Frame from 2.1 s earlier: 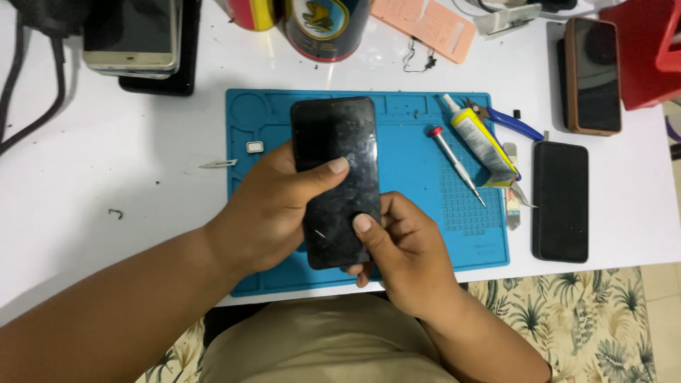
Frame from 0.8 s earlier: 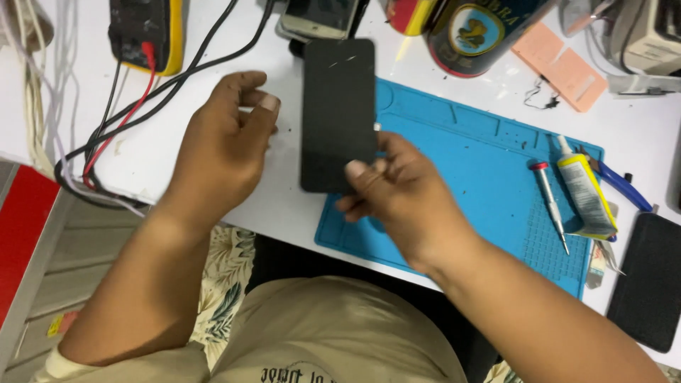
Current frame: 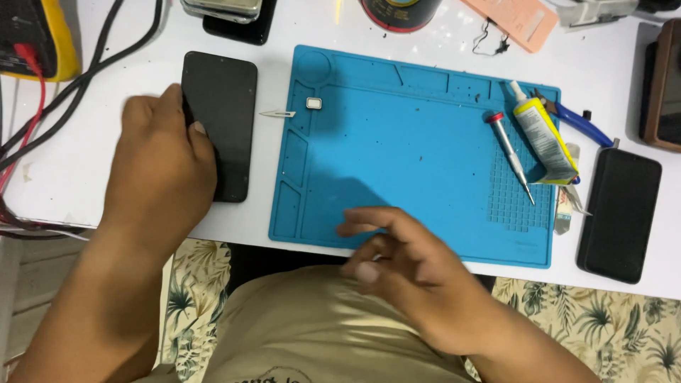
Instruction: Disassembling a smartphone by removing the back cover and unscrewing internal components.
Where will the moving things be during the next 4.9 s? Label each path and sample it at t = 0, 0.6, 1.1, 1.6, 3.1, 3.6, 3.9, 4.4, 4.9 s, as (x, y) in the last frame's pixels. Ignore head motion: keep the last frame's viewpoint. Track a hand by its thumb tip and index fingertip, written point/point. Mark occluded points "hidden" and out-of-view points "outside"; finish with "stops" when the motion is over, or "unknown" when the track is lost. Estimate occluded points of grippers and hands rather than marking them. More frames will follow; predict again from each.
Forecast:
blue Samsung smartphone: (620, 215) (620, 215) (620, 215) (620, 215) (620, 215) (620, 215) (620, 215) (620, 215) (626, 192)
black phone case with orange camera rim: (620, 215) (620, 215) (620, 215) (620, 215) (620, 215) (620, 215) (620, 215) (620, 215) (626, 192)
yellow glue tube: (544, 136) (544, 136) (544, 136) (569, 121) (613, 81) stops
small metal scalpel blade: (278, 114) (284, 116) (332, 116) hidden hidden hidden hidden hidden (390, 151)
left hand: (186, 132)/(192, 119) (259, 115)/(272, 113) (303, 125)/(318, 113) (306, 109)/(313, 82) (365, 160)/(386, 151) (372, 159)/(388, 141) (369, 162)/(382, 143) (366, 159)/(384, 144) (369, 165)/(389, 144)
right hand: (362, 267)/(346, 222) (448, 272)/(422, 238) (601, 218)/(615, 202) (607, 146)/(614, 127) unknown

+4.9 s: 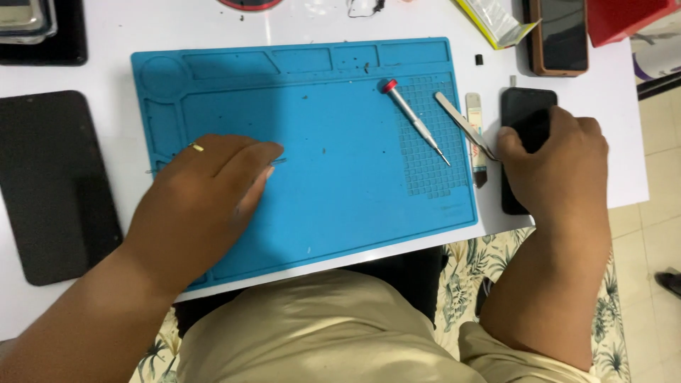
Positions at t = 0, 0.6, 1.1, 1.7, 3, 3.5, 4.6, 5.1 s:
blue Samsung smartphone: (526, 133) (309, 208) (317, 216) (323, 194) (287, 200) (288, 189) (298, 215) (277, 207)
black phone case with orange camera rim: (526, 133) (310, 208) (317, 208) (327, 190) (288, 199) (288, 188) (298, 213) (278, 205)
small metal scalpel blade: (278, 160) hidden hidden (210, 128) stops
left hand: (264, 178)/(276, 151) (235, 151)/(240, 128) (194, 131)/(204, 108) (243, 208)/(282, 166) (248, 183)/(273, 155) (246, 190)/(253, 143) (278, 212)/(267, 160) (272, 212)/(246, 167)
right hand: (512, 132)/(542, 131) (316, 239)/(294, 187) (345, 210)/(339, 188) (342, 207)/(323, 194) (371, 268)/(356, 264) (330, 290)/(321, 278) (339, 301)/(340, 249) (354, 280)/(324, 270)

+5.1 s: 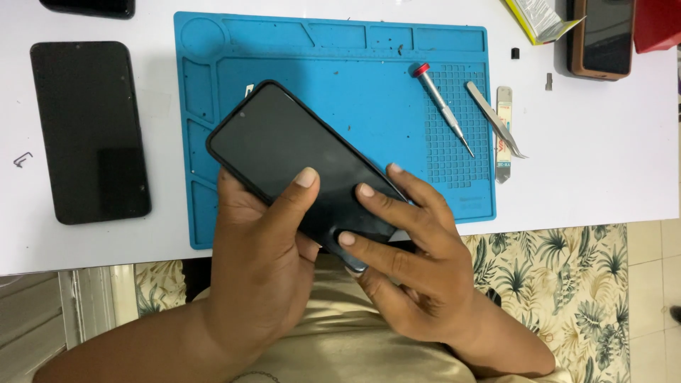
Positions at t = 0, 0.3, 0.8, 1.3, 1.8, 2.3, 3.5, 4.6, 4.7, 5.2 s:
blue Samsung smartphone: (309, 172) (293, 185) (352, 174) (390, 150) (391, 152) (358, 116) (363, 185) (353, 160) (350, 156) (342, 128)
black phone case with orange camera rim: (309, 172) (285, 191) (283, 200) (225, 69) (255, 34) (255, 34) (336, 0) stops
left hand: (304, 176)/(280, 133) (327, 218)/(322, 190) (242, 159)/(259, 135) (285, 118)/(170, 67) (281, 99)/outside (357, 85)/(349, 92) (375, 153)/(370, 158) (362, 125)/(373, 119) (360, 122)/(358, 124) (343, 98)/(334, 102)
right hand: (373, 257)/(346, 242) (359, 270)/(342, 240) (423, 237)/(427, 207) (462, 183)/(445, 179) (463, 184)/(450, 183) (428, 175)/(418, 158) outside outside outside outside

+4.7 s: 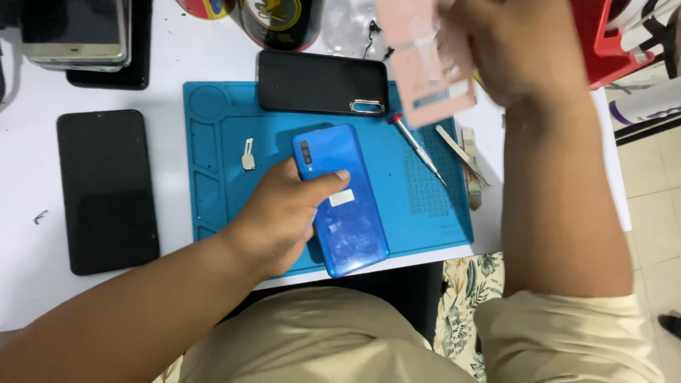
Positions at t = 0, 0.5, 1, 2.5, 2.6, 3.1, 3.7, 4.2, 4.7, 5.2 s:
blue Samsung smartphone: (340, 200) (332, 177) (335, 166) (331, 158) (331, 158) (330, 158) (303, 120) (287, 107) (294, 89) (278, 85)
pink screen protector sheet: (426, 55) (394, 62) outside (422, 28) (421, 31) (409, 34) (394, 42) (381, 49) (385, 43) (379, 55)
left hand: (347, 171)/(346, 173) (332, 153)/(324, 156) (337, 140)/(331, 139) (338, 134)/(334, 122) (338, 135)/(333, 124) (337, 137)/(331, 134) (301, 96)/(292, 93) (289, 81)/(275, 68) (325, 104)/(303, 61) (309, 96)/(285, 56)
right hand: (451, 16)/outside (394, 54)/(398, 34) (422, 51)/(419, 29) (369, 102)/(378, 90) (366, 103)/(378, 92) (361, 107)/(373, 93) (353, 116)/(366, 108) (349, 128)/(364, 91) (351, 120)/(360, 82) (351, 129)/(367, 93)

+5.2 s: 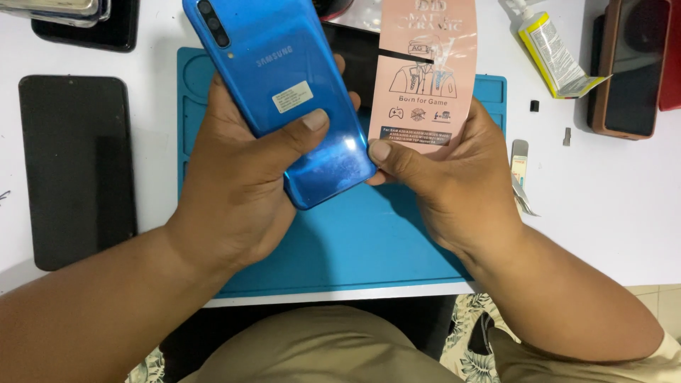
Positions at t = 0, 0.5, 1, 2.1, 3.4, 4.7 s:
blue Samsung smartphone: (282, 90) (305, 87) (395, 241) (383, 234) (352, 246) (343, 224)
pink screen protector sheet: (425, 68) (469, 51) (457, 70) (444, 65) (404, 65) (444, 61)
left hand: (320, 114)/(297, 48) (277, 90)/(285, 37) (365, 166)/(384, 208) (391, 206)/(400, 212) (382, 183)/(373, 195) (359, 155)/(362, 152)
right hand: (372, 148)/(399, 100) (413, 125)/(443, 70) (472, 174)/(465, 117) (419, 139)/(430, 102) (386, 161)/(395, 112) (398, 134)/(416, 97)

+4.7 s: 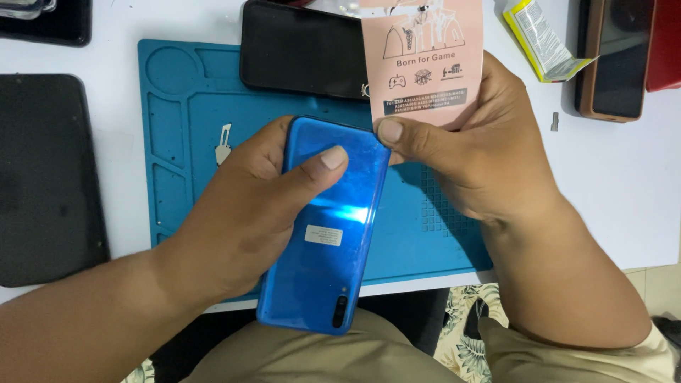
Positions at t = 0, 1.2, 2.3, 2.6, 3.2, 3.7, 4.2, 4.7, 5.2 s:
blue Samsung smartphone: (325, 226) (324, 189) (319, 148) (310, 139) (265, 102) (249, 92) (333, 126) (389, 259) (379, 194)
pink screen protector sheet: (424, 48) (431, 50) (426, 54) (420, 56) (404, 56) (401, 51) (454, 34) (365, 90) (459, 38)
left hand: (336, 153)/(343, 148) (327, 140)/(319, 109) (327, 144)/(316, 82) (316, 131)/(300, 67) (264, 88)/(242, 33) (247, 78)/(215, 21) (183, 53)/(269, 95) (373, 251)/(394, 250) (355, 192)/(373, 182)
right hand: (378, 129)/(396, 89) (371, 115)/(384, 77) (375, 114)/(381, 72) (365, 120)/(372, 84) (358, 133)/(362, 86) (356, 131)/(350, 104) (425, 124)/(422, 78) (430, 196)/(413, 173) (441, 108)/(437, 89)

